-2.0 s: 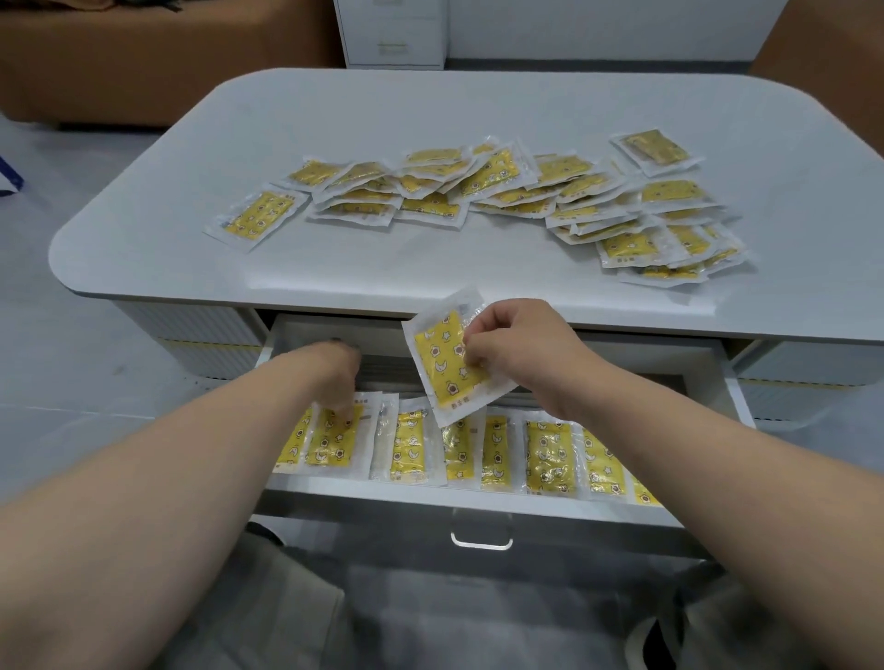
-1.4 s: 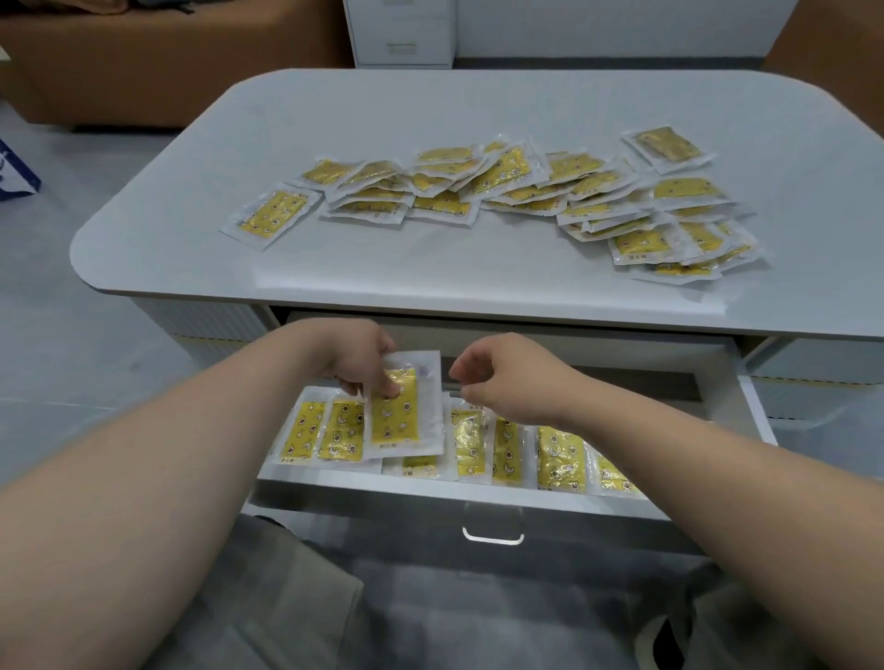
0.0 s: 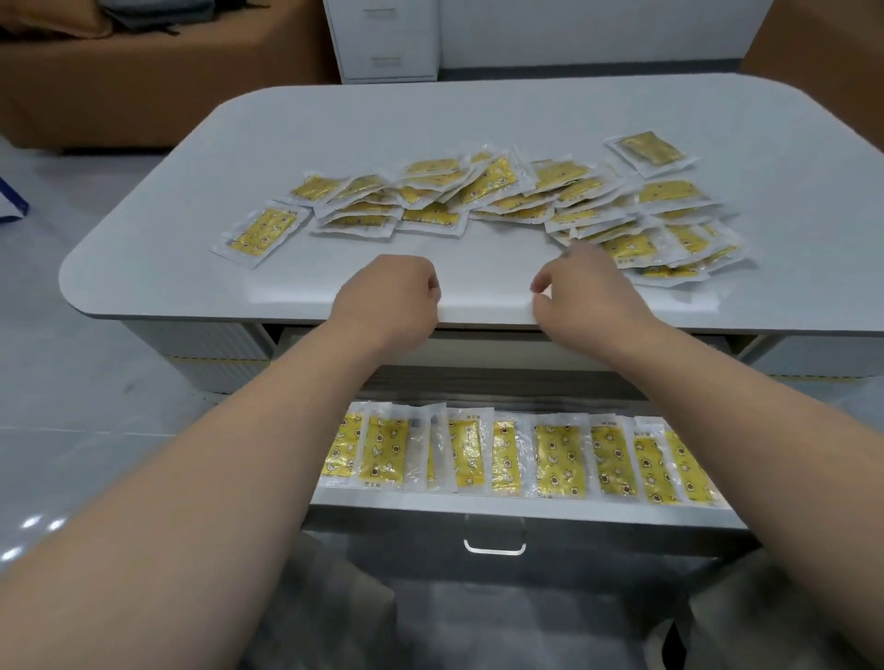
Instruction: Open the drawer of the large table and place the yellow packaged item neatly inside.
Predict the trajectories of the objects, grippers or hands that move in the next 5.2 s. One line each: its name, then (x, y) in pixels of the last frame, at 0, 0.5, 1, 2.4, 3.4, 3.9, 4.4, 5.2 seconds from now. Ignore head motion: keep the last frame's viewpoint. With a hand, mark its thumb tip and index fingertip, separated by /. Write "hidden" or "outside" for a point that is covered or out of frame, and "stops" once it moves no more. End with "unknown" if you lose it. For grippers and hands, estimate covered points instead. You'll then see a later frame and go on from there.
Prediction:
yellow sachet with white border: (358, 221) (358, 221) (372, 233) (457, 280) (401, 286) (380, 261) (400, 273) (473, 414)
yellow sachet with white border: hidden hidden (578, 236) (547, 284) (468, 297) (435, 430) (415, 451) (412, 452)
left hand: (425, 285)/(428, 296) (430, 254)/(389, 233) (439, 263)/(395, 254) (456, 292)/(444, 292) (395, 314)/(376, 250) (370, 258)/(342, 211) (396, 232)/(372, 204) (480, 340)/(466, 320)
right hand: (547, 293)/(540, 295) (588, 263)/(600, 244) (567, 272)/(572, 259) (526, 305)/(552, 291) (475, 325)/(479, 283) (439, 415)/(433, 402) (416, 433)/(428, 390) (475, 420)/(475, 413)

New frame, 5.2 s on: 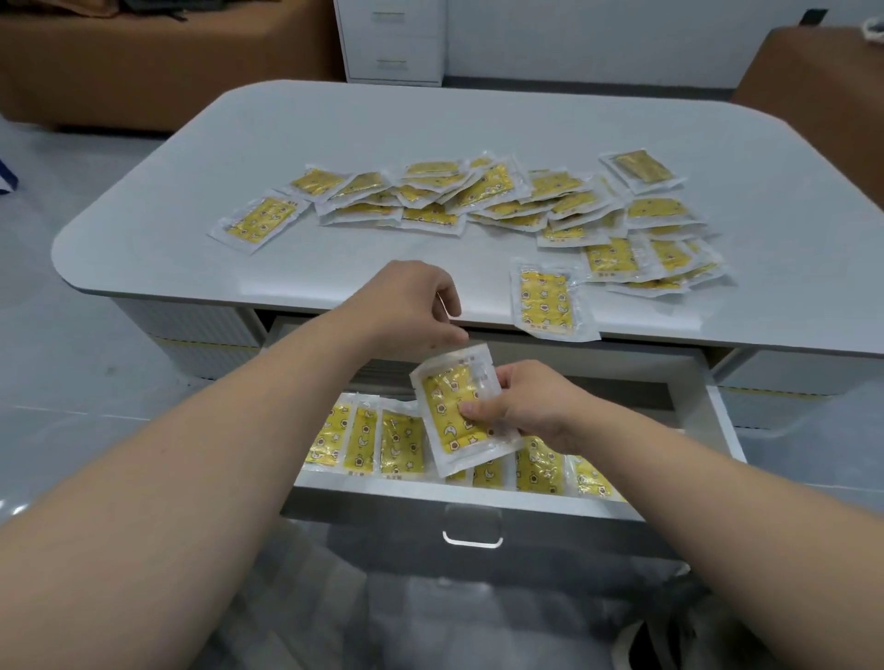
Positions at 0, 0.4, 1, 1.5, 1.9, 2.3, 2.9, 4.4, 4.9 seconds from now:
yellow sachet with white border: (459, 407) (438, 432) (445, 445) stops
yellow sachet with white border: (547, 300) (547, 300) (547, 300) (547, 300) (532, 290) (512, 296) (512, 290) (501, 305) (500, 425)
yellow sachet with white border: (261, 220) (261, 220) (261, 220) (261, 220) (263, 220) (327, 257) (342, 263) (417, 303) (425, 316)
left hand: (470, 336)/(458, 316) (456, 312)/(446, 303) (452, 304)/(443, 297) (356, 243)/(308, 220) (329, 250)/(267, 245) (392, 277)/(346, 278) (398, 279)/(347, 261) (438, 315)/(408, 253) (426, 298)/(423, 290)
right hand: (460, 414)/(461, 407) (440, 438)/(446, 432) (452, 413)/(484, 423) (491, 352)/(525, 253) (532, 345)/(524, 279) (530, 328)/(510, 304) (496, 307)/(505, 303) (485, 327)/(517, 242) (495, 406)/(497, 390)

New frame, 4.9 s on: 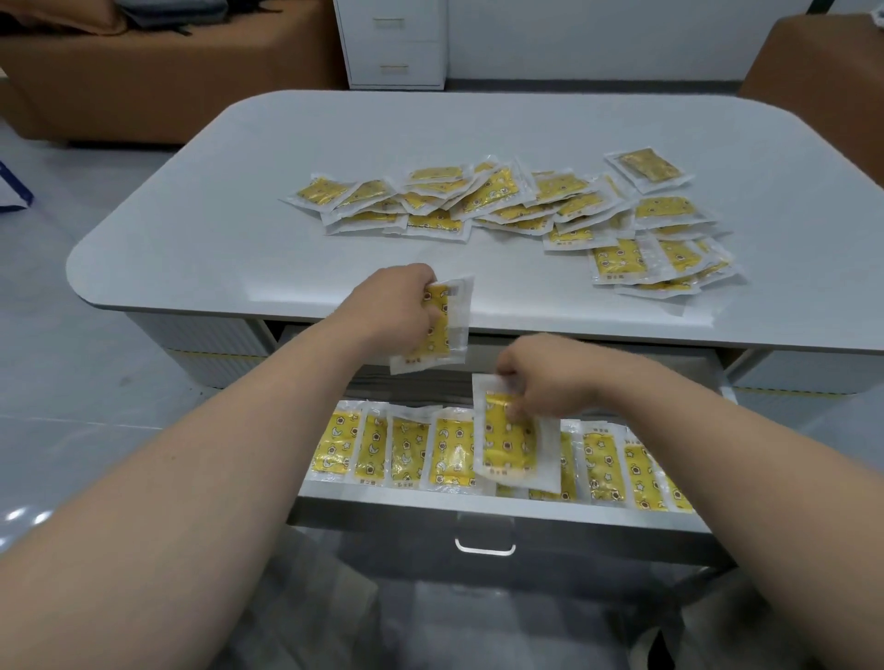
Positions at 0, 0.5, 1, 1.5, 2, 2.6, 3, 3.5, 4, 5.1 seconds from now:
yellow sachet with white border: (511, 432) (511, 462) stops
yellow sachet with white border: (432, 323) (448, 342) (506, 384) (558, 457) (554, 463) stops
yellow sachet with white border: (437, 222) (437, 222) (437, 222) (437, 222) (437, 222) (438, 223) (448, 246) (468, 296) (460, 306) (481, 323)
yellow sachet with white border: (619, 258) (619, 258) (619, 258) (619, 258) (619, 258) (621, 252) (578, 280) (545, 305) (542, 310) (578, 388)
left hand: (433, 305)/(430, 297) (457, 327)/(444, 315) (499, 368)/(495, 360) (513, 351)/(507, 346) (512, 293)/(499, 290) (478, 255)/(441, 232) (488, 280)/(453, 265) (474, 290)/(459, 300) (471, 301)/(440, 274) (469, 291)/(474, 260)
right hand: (505, 412)/(506, 397) (506, 449)/(519, 421) (517, 405)/(509, 378) (561, 463)/(585, 461) (566, 347)/(582, 360) (579, 282)/(608, 252) (542, 316)/(552, 323) (551, 314)/(558, 267) (532, 328)/(551, 249) (578, 381)/(585, 356)

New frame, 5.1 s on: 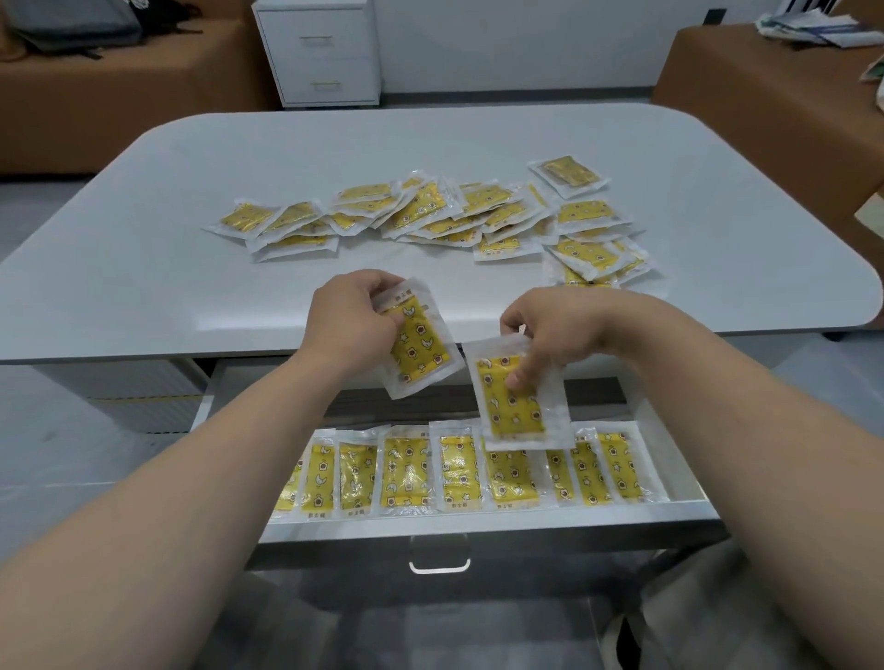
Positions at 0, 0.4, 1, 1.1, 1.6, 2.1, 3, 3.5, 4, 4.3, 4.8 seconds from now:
yellow sachet with white border: (416, 340) (416, 333) (427, 341) (433, 352) (503, 421) (594, 464) stops
yellow sachet with white border: (512, 395) (542, 455) (541, 472) stops
yellow sachet with white border: (246, 217) (246, 217) (246, 217) (246, 217) (246, 217) (246, 217) (246, 217) (246, 217) (249, 229) (242, 260) (235, 265)
yellow sachet with white border: (365, 193) (365, 193) (365, 193) (365, 193) (365, 193) (365, 193) (365, 193) (365, 193) (369, 201) (376, 231) (365, 241)
heap of yellow sachets: (464, 214) (464, 214) (464, 214) (464, 214) (464, 214) (464, 214) (464, 214) (448, 211) (453, 234) (468, 258) (477, 256)
left hand: (397, 310)/(401, 278) (398, 308)/(394, 279) (418, 315)/(414, 288) (428, 329)/(424, 302) (479, 375)/(479, 348) (479, 361)/(478, 351) (448, 292)/(451, 292) (366, 190)/(333, 172) (374, 231)/(342, 218) (380, 263)/(344, 241) (295, 268)/(269, 242)
right hand: (510, 389)/(515, 364) (543, 447)/(532, 416) (533, 463)/(535, 412) (505, 438)/(507, 389) (507, 402)/(507, 388) (597, 450)/(615, 445) (500, 333)/(513, 347) (400, 187)/(425, 162) (398, 219)/(425, 199) (406, 250)/(431, 219) (397, 257)/(373, 205)

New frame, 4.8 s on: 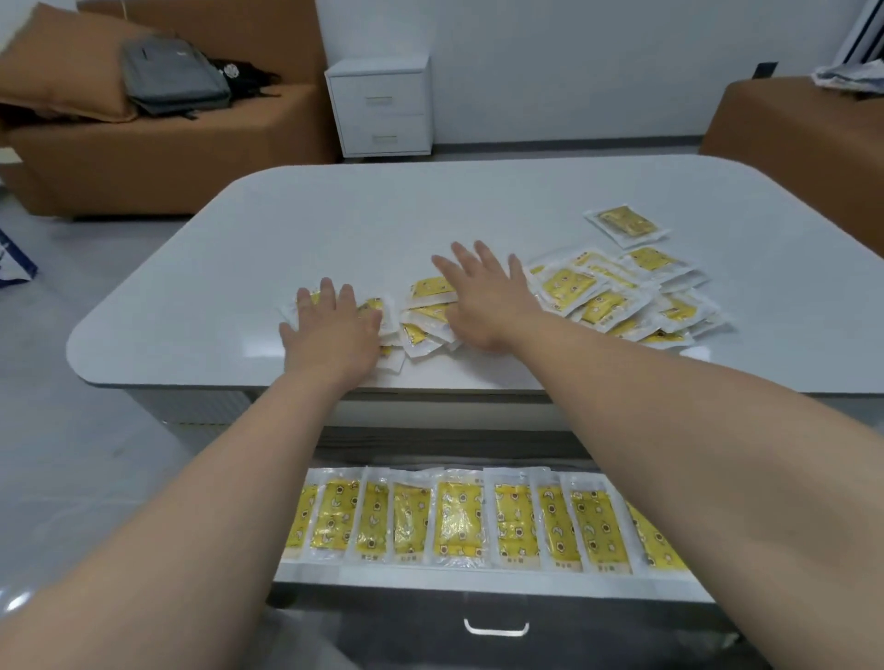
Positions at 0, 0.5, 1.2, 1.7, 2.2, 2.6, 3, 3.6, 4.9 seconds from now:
yellow sachet with white border: (312, 305) (301, 323) (323, 361) (343, 354) (559, 469) (595, 481) (578, 484) (601, 492) (685, 527)
yellow sachet with white border: (434, 287) (432, 291) (438, 332) (460, 339) (654, 475) (719, 521) (711, 534) (734, 538) (734, 538)
left hand: (367, 310)/(343, 285) (346, 332)/(319, 332) (329, 364)/(286, 347) (327, 338)/(322, 302) (538, 434)/(537, 407) (568, 457)/(565, 434) (552, 462)/(550, 440) (565, 473)/(555, 438) (551, 439)/(552, 418)
right hand: (462, 302)/(441, 253) (472, 291)/(463, 289) (460, 351)/(464, 312) (478, 334)/(477, 321) (628, 455)/(622, 429) (708, 498)/(695, 488) (691, 498)/(670, 470) (580, 464)/(573, 432) (658, 497)/(647, 467)

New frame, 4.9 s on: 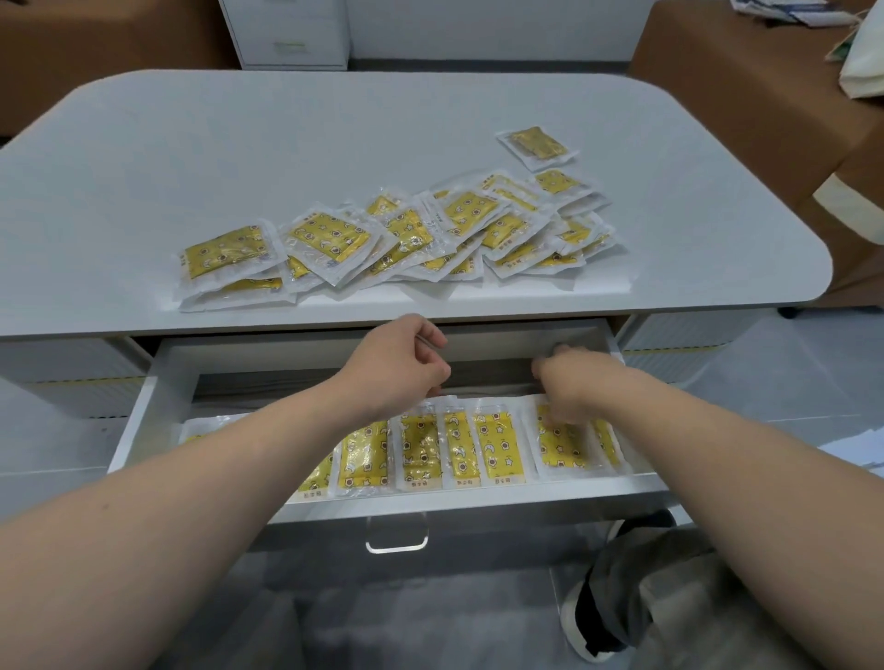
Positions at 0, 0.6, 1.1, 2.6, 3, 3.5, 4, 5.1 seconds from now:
yellow sachet with white border: (561, 435) (538, 446) stops
yellow sachet with white border: (330, 236) (330, 236) (334, 252) (360, 287) (381, 273) (396, 275) (475, 391) (519, 443)
yellow sachet with white border: hidden hidden hidden hidden (292, 274) (316, 261) (399, 361) (413, 393)
left hand: (443, 365)/(445, 345) (362, 286)/(369, 272) (376, 315)/(359, 295) (302, 312)/(293, 272) (277, 318)/(272, 276) (314, 284)/(295, 252) (411, 351)/(397, 342) (410, 380)/(409, 365)
right hand: (550, 413)/(544, 386) (418, 311)/(426, 322) (412, 300)/(408, 282) (361, 313)/(386, 328) (391, 279)/(401, 267) (440, 246)/(436, 238) (486, 354)/(470, 359) (481, 423)/(471, 377)

